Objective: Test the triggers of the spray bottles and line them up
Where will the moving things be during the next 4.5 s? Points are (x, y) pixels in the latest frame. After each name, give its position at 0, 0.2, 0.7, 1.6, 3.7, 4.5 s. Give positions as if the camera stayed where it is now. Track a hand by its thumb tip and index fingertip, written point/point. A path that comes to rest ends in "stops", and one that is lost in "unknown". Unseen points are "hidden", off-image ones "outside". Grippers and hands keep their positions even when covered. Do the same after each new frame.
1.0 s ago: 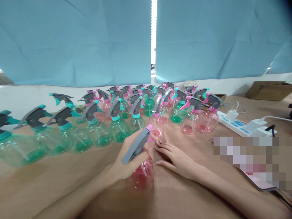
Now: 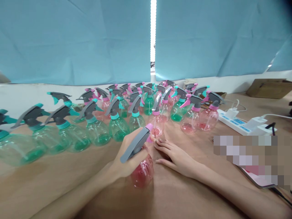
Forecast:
left hand: (147, 149)/(144, 150) (146, 148)/(140, 148) (148, 148)/(148, 146) (147, 149)/(144, 147) stops

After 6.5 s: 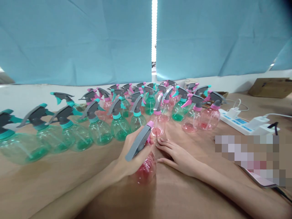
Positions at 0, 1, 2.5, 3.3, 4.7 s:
left hand: (151, 143)/(153, 145) (149, 145)/(149, 147) (148, 145)/(144, 146) (148, 146)/(150, 146) (151, 143)/(147, 144)

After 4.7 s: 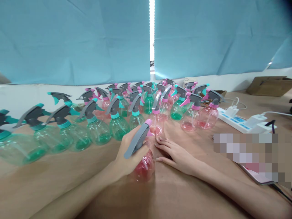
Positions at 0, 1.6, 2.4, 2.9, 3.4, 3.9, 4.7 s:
pink spray bottle with grey trigger head: (143, 156) (168, 157) (185, 141) (177, 122) (174, 118) stops
left hand: (149, 142)/(145, 144) (172, 143)/(176, 130) (180, 144)/(173, 128) (157, 150)/(158, 144) stops

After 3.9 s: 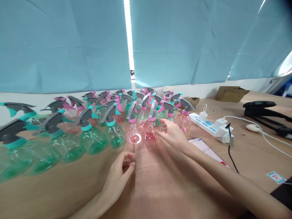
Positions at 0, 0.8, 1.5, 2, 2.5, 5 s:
pink spray bottle with grey trigger head: (169, 118) (169, 122) (169, 147) (137, 179) (123, 178) (122, 176)
left hand: (133, 162)/(135, 158) (133, 161)/(135, 159) (140, 164)/(138, 153) (147, 166)/(137, 136) (128, 161)/(134, 149) (127, 164)/(124, 162)
right hand: (156, 130)/(157, 121) (164, 123)/(170, 114) (166, 162)/(170, 139) (124, 196)/(132, 164) unknown

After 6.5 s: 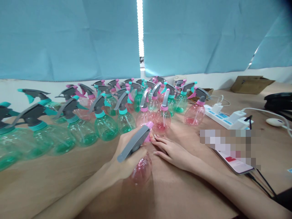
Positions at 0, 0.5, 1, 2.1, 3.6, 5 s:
left hand: (143, 149)/(139, 149) (144, 149)/(141, 148) (143, 148)/(140, 148) (150, 150)/(151, 145) (149, 150)/(143, 147) (151, 149)/(148, 146)

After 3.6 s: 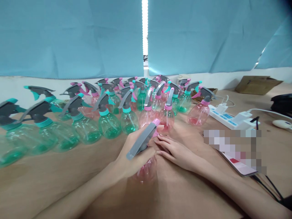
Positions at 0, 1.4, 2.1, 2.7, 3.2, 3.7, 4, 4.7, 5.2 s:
left hand: (154, 148)/(148, 146) (156, 147)/(153, 144) (151, 148)/(150, 144) (151, 147)/(152, 143) (150, 149)/(153, 141) (152, 147)/(151, 144) (151, 146)/(151, 143) (148, 146)/(148, 143) (150, 146)/(151, 141)

